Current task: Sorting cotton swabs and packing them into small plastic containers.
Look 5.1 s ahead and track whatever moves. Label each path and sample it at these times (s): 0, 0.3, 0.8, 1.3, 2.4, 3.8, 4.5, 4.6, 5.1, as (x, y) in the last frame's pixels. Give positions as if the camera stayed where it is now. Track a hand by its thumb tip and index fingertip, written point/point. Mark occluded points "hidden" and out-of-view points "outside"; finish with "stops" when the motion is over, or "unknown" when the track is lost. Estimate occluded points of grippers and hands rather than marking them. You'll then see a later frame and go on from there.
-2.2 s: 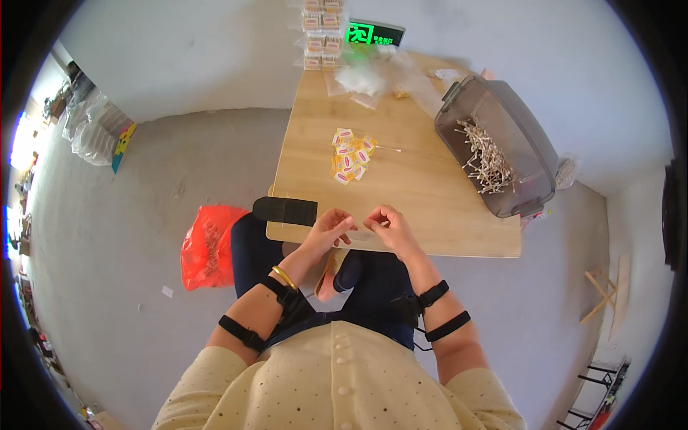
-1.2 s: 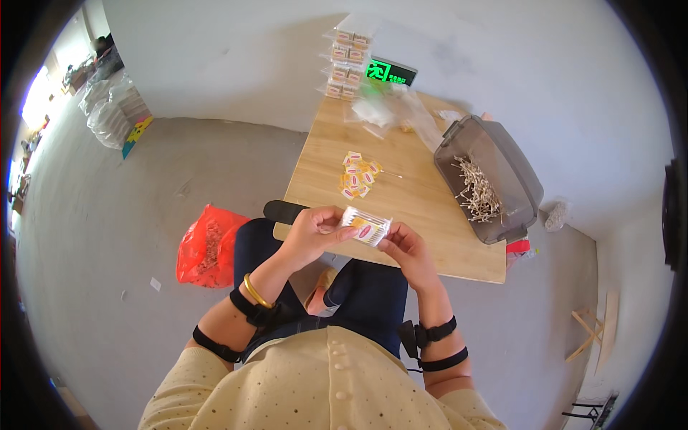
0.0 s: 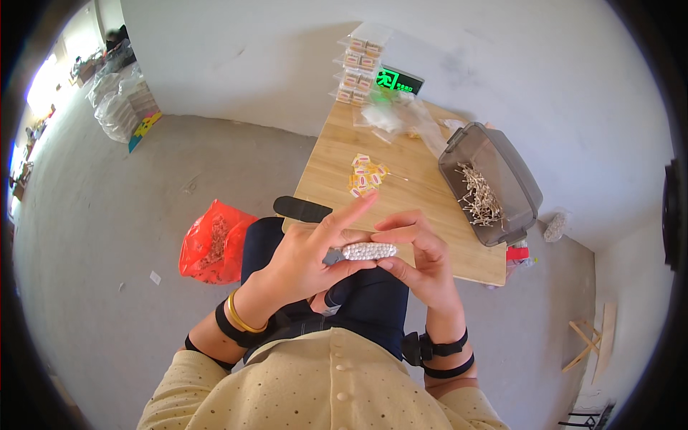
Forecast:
small clear bag of cotton swabs with yellow label: (369, 252) (376, 252) (380, 264) (387, 262) (368, 256) (380, 261) (367, 268) (367, 266) (366, 254)
left hand: (370, 262)/(375, 196) (362, 265)/(365, 243) (364, 267)/(373, 248) (368, 270)/(374, 245) (359, 282)/(363, 272) (368, 267)/(374, 245) (356, 264)/(364, 247) stops
right hand: (375, 266)/(377, 238) (379, 265)/(382, 238) (378, 277)/(381, 256) (380, 274)/(388, 252) (370, 293)/(382, 278) (373, 273)/(378, 246) (367, 281)/(362, 249) (367, 280)/(362, 248) (362, 269)/(363, 239)

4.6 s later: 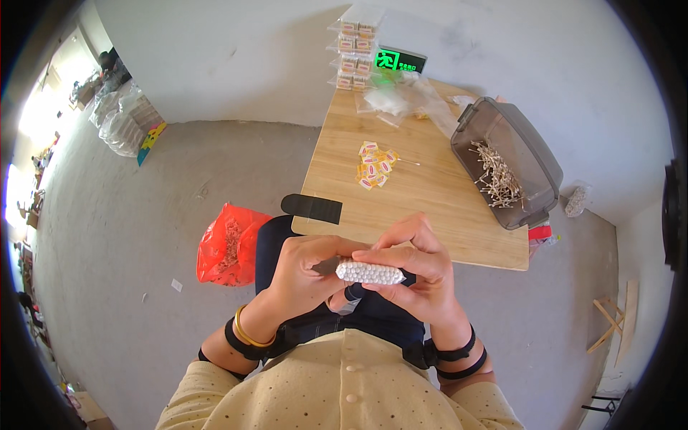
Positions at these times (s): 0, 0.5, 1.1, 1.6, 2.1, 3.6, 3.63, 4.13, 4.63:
small clear bag of cotton swabs with yellow label: (370, 273) (369, 259) (372, 263) (374, 272) (383, 265) (361, 237) (362, 238) (370, 261) (382, 240)
left hand: (361, 268)/(368, 251) (363, 264)/(364, 248) (362, 275)/(366, 247) (363, 277)/(364, 260) (370, 274)/(367, 248) (355, 256)/(349, 214) (356, 257)/(352, 217) (383, 259)/(372, 251) (396, 235)/(387, 232)
right hand: (370, 289)/(359, 257) (365, 276)/(362, 245) (377, 275)/(370, 249) (375, 280)/(368, 250) (383, 276)/(376, 248) (395, 245)/(397, 224) (397, 243)/(398, 225) (380, 238)/(386, 239) (396, 219)/(402, 220)

